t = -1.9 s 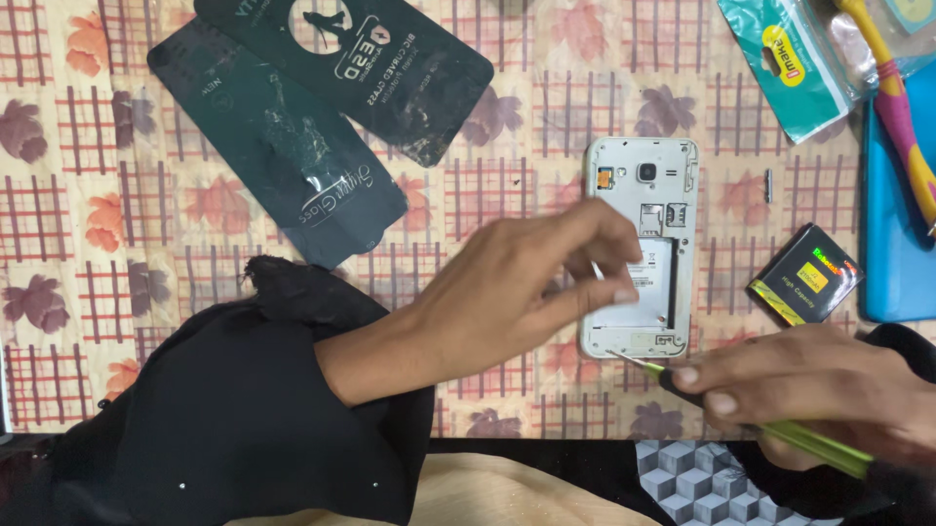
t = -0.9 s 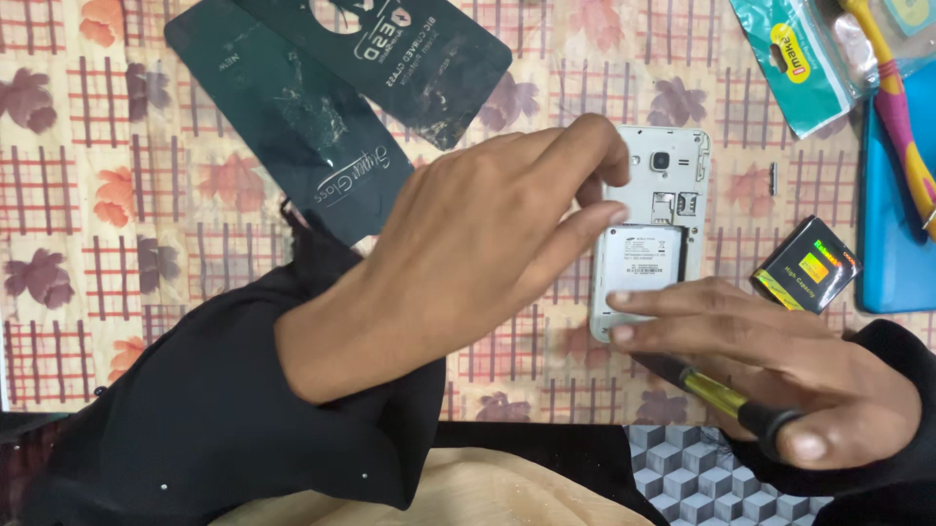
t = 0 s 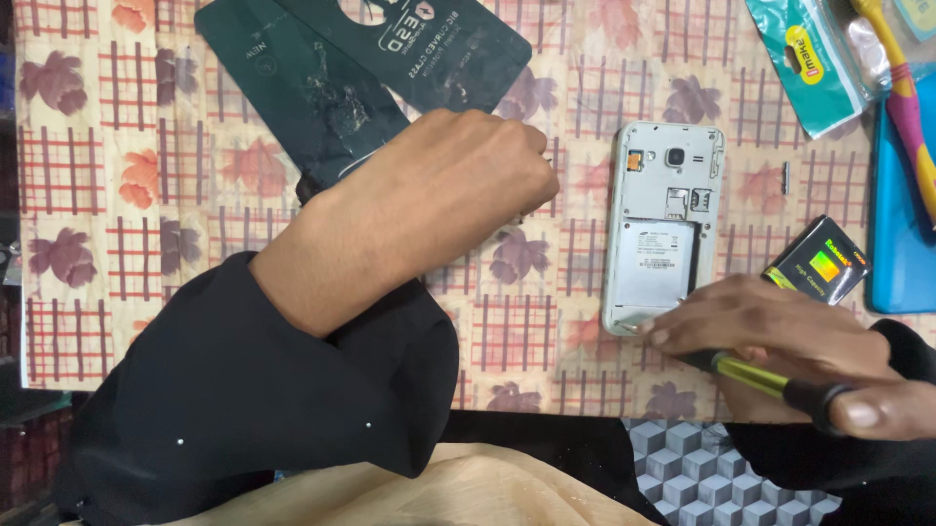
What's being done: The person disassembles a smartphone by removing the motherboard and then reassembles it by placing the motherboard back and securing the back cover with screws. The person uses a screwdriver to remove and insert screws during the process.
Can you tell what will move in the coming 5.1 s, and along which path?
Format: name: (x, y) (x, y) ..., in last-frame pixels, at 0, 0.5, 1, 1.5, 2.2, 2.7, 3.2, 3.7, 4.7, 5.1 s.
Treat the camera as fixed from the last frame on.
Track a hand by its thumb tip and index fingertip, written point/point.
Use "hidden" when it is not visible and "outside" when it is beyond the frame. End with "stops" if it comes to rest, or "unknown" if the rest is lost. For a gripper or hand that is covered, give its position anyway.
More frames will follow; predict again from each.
green and black screwdriver: (743, 373) (729, 375) (730, 369) (731, 394) (733, 369) (732, 396) (761, 359) (839, 414) (842, 419) (829, 371)
left hand: (496, 177)/(496, 185) (566, 204)/(589, 184) (581, 220)/(612, 201) (581, 238)/(608, 221) (584, 254)/(609, 239) (588, 264)/(595, 254) (592, 295)/(614, 268) (618, 308)/(644, 276) (630, 322)/(652, 287) (628, 275)/(634, 246)
right hand: (783, 392)/(683, 348) (781, 414)/(688, 345) (793, 411)/(684, 348) (734, 442)/(700, 347) (699, 435)/(663, 321) (677, 409)/(703, 344) (698, 397)/(668, 354) (759, 402)/(793, 347) (775, 425)/(783, 375) (751, 373)/(740, 337)

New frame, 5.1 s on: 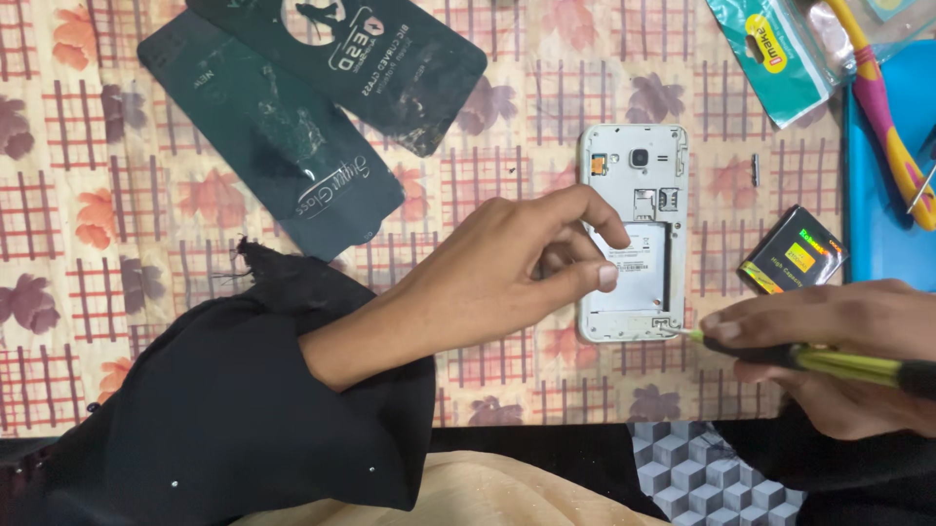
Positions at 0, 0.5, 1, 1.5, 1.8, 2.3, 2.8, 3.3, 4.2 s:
green and black screwdriver: (812, 359) (770, 379) (774, 384) (763, 401) (760, 392) (759, 397) (755, 398) (752, 403) (741, 403)
left hand: (609, 281)/(612, 251) (605, 278)/(613, 246) (608, 283)/(617, 250) (609, 284)/(616, 248) (595, 259)/(602, 231) (470, 229)/(500, 204) (437, 222)/(459, 216) (488, 222)/(492, 199) (488, 232)/(508, 215)
right hand: (738, 365)/(724, 331) (858, 385)/(722, 351) (861, 395)/(721, 353) (854, 431)/(713, 373) (811, 418)/(695, 356) (841, 421)/(697, 366) (827, 429)/(699, 370) (805, 436)/(693, 358) (768, 444)/(663, 349)

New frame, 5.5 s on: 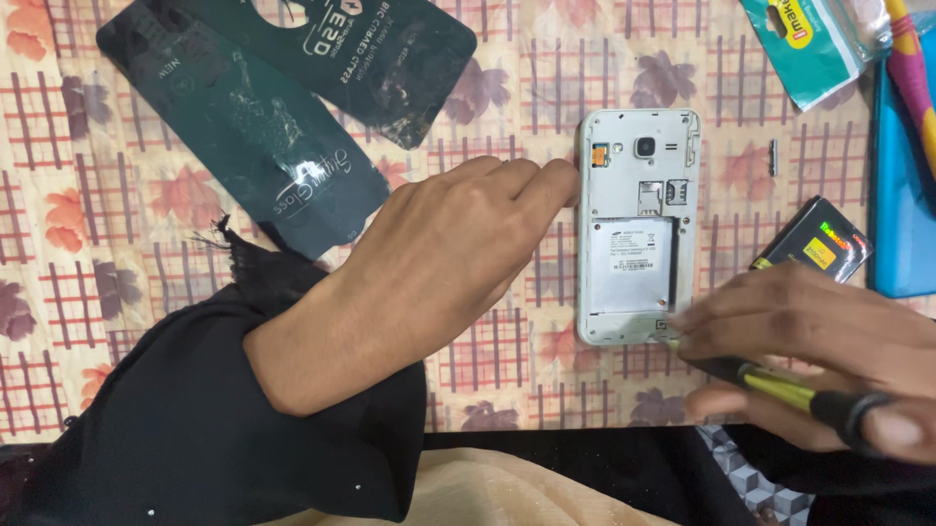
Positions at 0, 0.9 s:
green and black screwdriver: (768, 383) (840, 423)
left hand: (507, 222)/(547, 183) (609, 335)/(646, 288)
right hand: (867, 426)/(714, 358) (765, 397)/(773, 388)

